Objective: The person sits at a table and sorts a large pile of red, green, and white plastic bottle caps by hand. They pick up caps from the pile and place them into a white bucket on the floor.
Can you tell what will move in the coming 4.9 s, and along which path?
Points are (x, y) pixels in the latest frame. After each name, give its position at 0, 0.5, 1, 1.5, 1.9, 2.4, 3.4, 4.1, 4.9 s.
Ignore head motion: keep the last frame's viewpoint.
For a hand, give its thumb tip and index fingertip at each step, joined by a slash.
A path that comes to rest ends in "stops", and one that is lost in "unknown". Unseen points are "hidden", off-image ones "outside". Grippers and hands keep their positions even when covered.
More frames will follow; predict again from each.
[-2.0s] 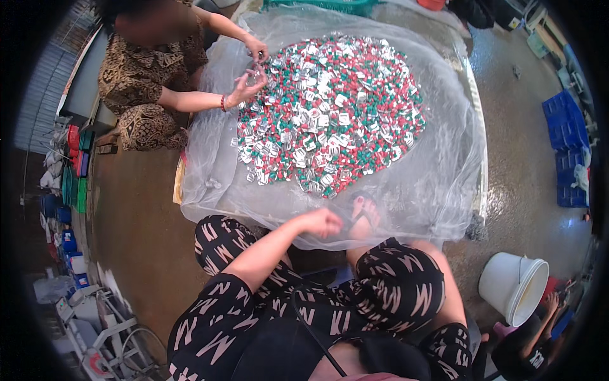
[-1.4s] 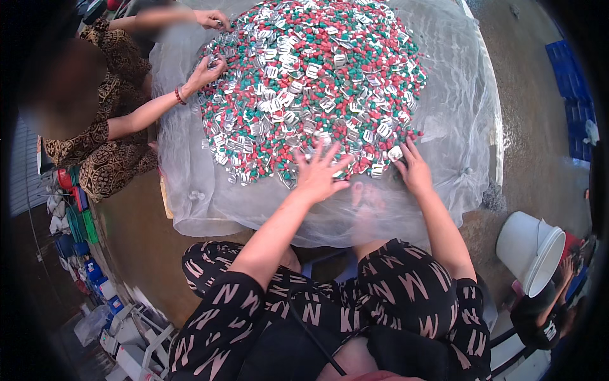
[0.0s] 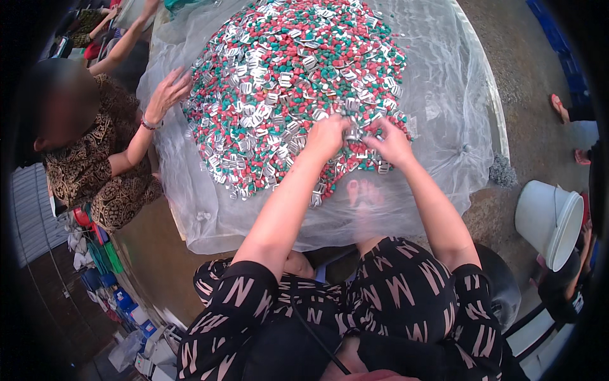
handful of silver metal buckles: (375, 133) (397, 121) (399, 124) (402, 125) (391, 116) (407, 125) (356, 141) (338, 143) hidden
left hand: (335, 132)/(350, 125) (350, 143)/(345, 132) (356, 131)/(350, 119) (351, 128)/(340, 116) (355, 126)/(347, 120) (330, 132)/(328, 123) (346, 146)/(333, 137) (325, 130)/(340, 123) (237, 69)/(254, 66)
right hand: (367, 139)/(374, 131) (390, 119)/(388, 125) (399, 120)/(397, 119) (400, 121)/(398, 112) (382, 121)/(392, 112) (410, 121)/(406, 108) (354, 146)/(352, 131) (322, 151)/(326, 129) (398, 125)/(404, 118)

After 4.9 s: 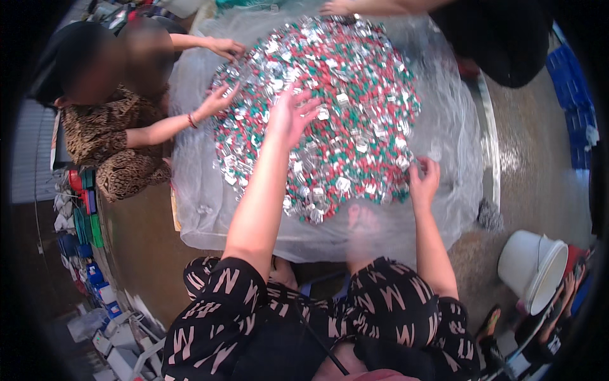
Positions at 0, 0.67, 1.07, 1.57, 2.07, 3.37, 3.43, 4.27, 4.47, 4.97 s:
handful of silver metal buckles: hidden (319, 160) (327, 146) (333, 170) (297, 201) (353, 144) (356, 141) (371, 171) (352, 165) (351, 175)
left hand: (288, 84)/(299, 84) (330, 161)/(324, 158) (338, 151)/(336, 147) (346, 176)/(340, 169) (304, 204)/(301, 202) (376, 151)/(373, 140) (369, 145)/(365, 141) (371, 174)/(370, 165) (366, 173)/(364, 166) (361, 176)/(358, 173)
right hand: (411, 165)/(417, 160) (388, 174)/(401, 178) (421, 163)/(425, 166) (420, 155)/(420, 156) (409, 162)/(420, 167) (391, 157)/(391, 154) (393, 157)/(392, 155) (414, 159)/(414, 159) (393, 166)/(396, 160) (396, 179)/(402, 176)

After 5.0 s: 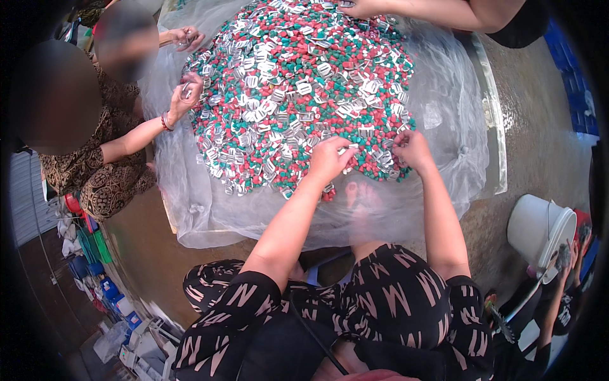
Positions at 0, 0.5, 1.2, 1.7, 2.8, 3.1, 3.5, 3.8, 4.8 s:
handful of silver metal buckles: (344, 150) (341, 160) (327, 110) hidden hidden hidden hidden hidden hidden
handful of silver metal buckles: hidden hidden hidden hidden (424, 133) hidden hidden hidden (412, 158)
left hand: (354, 151)/(351, 148) (335, 139)/(344, 145) (304, 97)/(318, 91) (236, 39)/(261, 37) (355, 130)/(351, 125) (358, 166)/(358, 148) (320, 140)/(313, 133) (349, 155)/(364, 142) (348, 148)/(340, 138)
right hand: (393, 149)/(399, 145) (388, 142)/(396, 135) (382, 136)/(389, 122) (418, 136)/(421, 135) (411, 134)/(418, 136) (384, 157)/(379, 150) (375, 158)/(381, 150) (418, 136)/(410, 133) (401, 165)/(404, 160)

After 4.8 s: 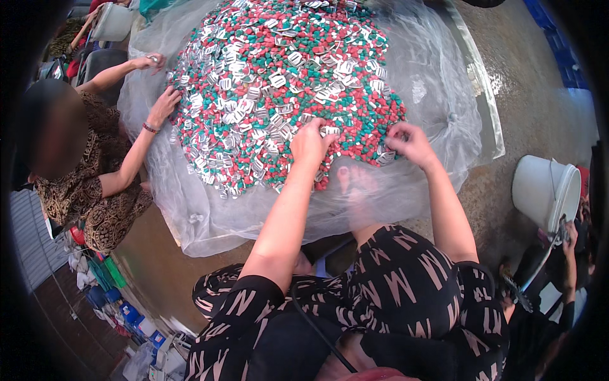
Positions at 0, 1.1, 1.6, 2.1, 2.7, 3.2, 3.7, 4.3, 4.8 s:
handful of silver metal buckles: (400, 136) (406, 155) (394, 141) (391, 140) (328, 142) (227, 19) hidden hidden hidden
left hand: (332, 136)/(322, 127) (312, 172)/(302, 160) (315, 174)/(308, 160) (295, 171)/(304, 156) (310, 125)/(328, 110) (190, 20)/(216, 1) (185, 76)/(204, 68) (319, 177)/(304, 175) (294, 185)/(288, 174)
right hand: (389, 146)/(392, 140) (402, 157)/(405, 151) (382, 141)/(384, 135) (386, 140)/(386, 133) (326, 153)/(317, 130) (389, 98)/(399, 80) (408, 123)/(413, 116) (398, 145)/(406, 138) (400, 141)/(408, 128)

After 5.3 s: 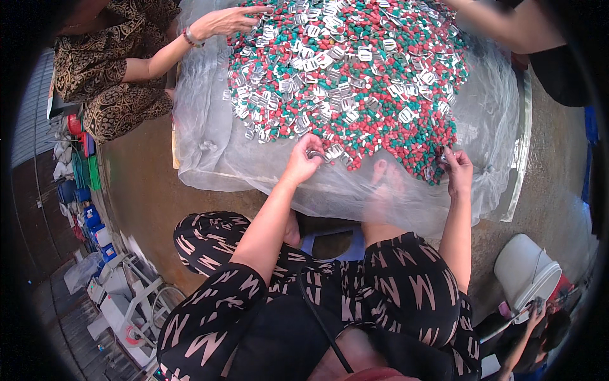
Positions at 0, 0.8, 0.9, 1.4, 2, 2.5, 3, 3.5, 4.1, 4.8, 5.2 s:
handful of silver metal buckles: (313, 152) (327, 158) (324, 158) (334, 155) (340, 147) (355, 120) hidden hidden hidden hidden hidden
left hand: (324, 158)/(320, 149) (330, 164)/(324, 150) (329, 164)/(323, 151) (337, 164)/(335, 149) (345, 154)/(342, 143) (349, 102)/(360, 104) unknown
right hand: (445, 150)/(451, 159) (434, 164)/(442, 167) (431, 159)/(441, 163) (395, 122)/(397, 127) (355, 149)/(355, 148) (396, 108)/(388, 92) (393, 134)/(396, 117) (419, 132)/(424, 115) (418, 127)/(429, 115) (416, 101)/(423, 98) (421, 108)/(418, 95)

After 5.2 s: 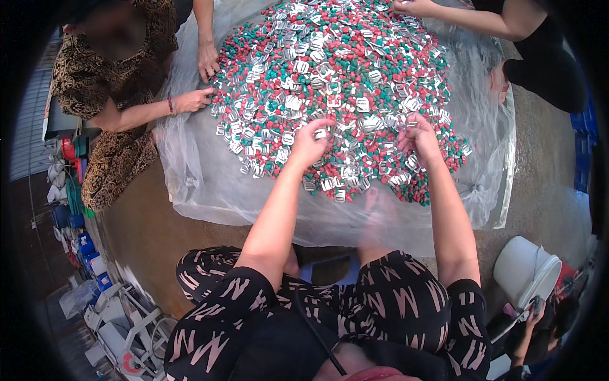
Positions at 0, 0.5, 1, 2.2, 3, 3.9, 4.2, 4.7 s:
handful of silver metal buckles: (411, 126) (392, 124) (366, 122) (379, 121) (406, 131) (426, 176) (402, 179) (420, 183)
handful of silver metal buckles: (322, 134) (331, 145) (314, 133) (353, 113) hidden (324, 157) (338, 175) (357, 188)
left hand: (330, 141)/(337, 126) (344, 152)/(337, 144) (319, 127)/(320, 121) (359, 122)/(354, 107) (329, 115)/(341, 107) (329, 159)/(327, 149) (349, 182)/(346, 175) (352, 196)/(358, 186)
right hand: (409, 134)/(406, 122) (390, 123)/(394, 123) (365, 127)/(370, 115) (378, 125)/(384, 117) (398, 133)/(404, 129) (423, 159)/(425, 161) (395, 184)/(407, 172) (423, 173)/(421, 166)

